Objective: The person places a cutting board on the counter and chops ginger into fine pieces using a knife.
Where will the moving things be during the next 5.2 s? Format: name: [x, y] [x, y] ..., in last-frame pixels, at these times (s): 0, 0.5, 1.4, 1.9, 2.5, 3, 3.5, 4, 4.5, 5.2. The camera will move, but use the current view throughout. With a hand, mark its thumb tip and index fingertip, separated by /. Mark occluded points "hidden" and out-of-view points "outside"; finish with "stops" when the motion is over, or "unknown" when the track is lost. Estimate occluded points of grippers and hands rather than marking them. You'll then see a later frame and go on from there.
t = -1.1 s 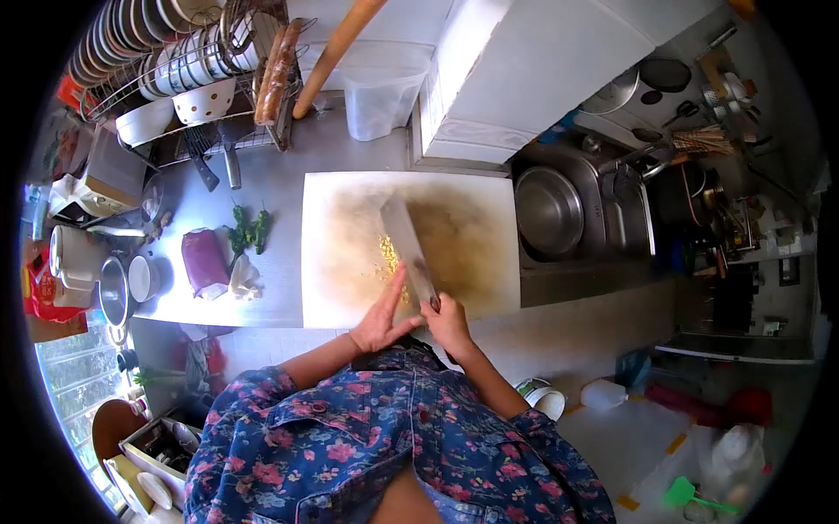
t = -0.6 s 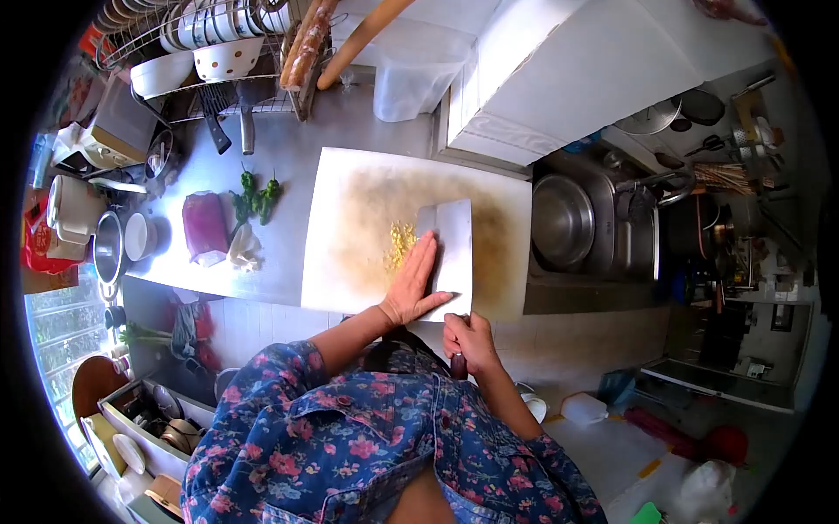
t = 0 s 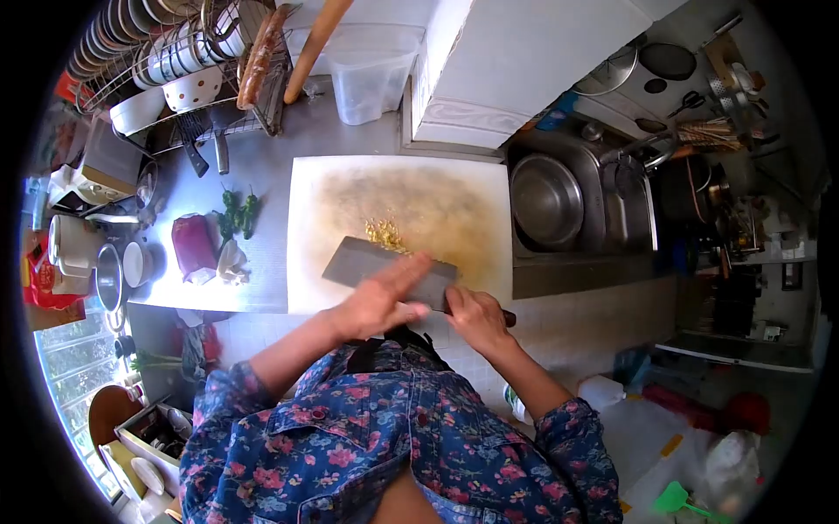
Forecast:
steel cleaver with dark handle: [405, 278] [422, 300] [422, 232] [447, 279] [426, 265] [374, 293] [410, 220] [432, 247] [487, 272] [395, 258]
left hand: [424, 312]/[424, 257] [415, 268]/[404, 234] [372, 245]/[362, 218] [395, 318]/[408, 296] [385, 310]/[404, 295] [318, 269]/[315, 261] [359, 264]/[329, 245] [411, 318]/[413, 304] [418, 336]/[437, 320] [362, 286]/[366, 266]
right hand: [450, 309]/[453, 297] [464, 317]/[463, 301] [442, 283]/[449, 275] [438, 330]/[449, 323] [421, 314]/[430, 305] [421, 330]/[429, 326] [447, 259]/[457, 257] [466, 277]/[468, 269] [486, 326]/[492, 319] [413, 312]/[420, 307]

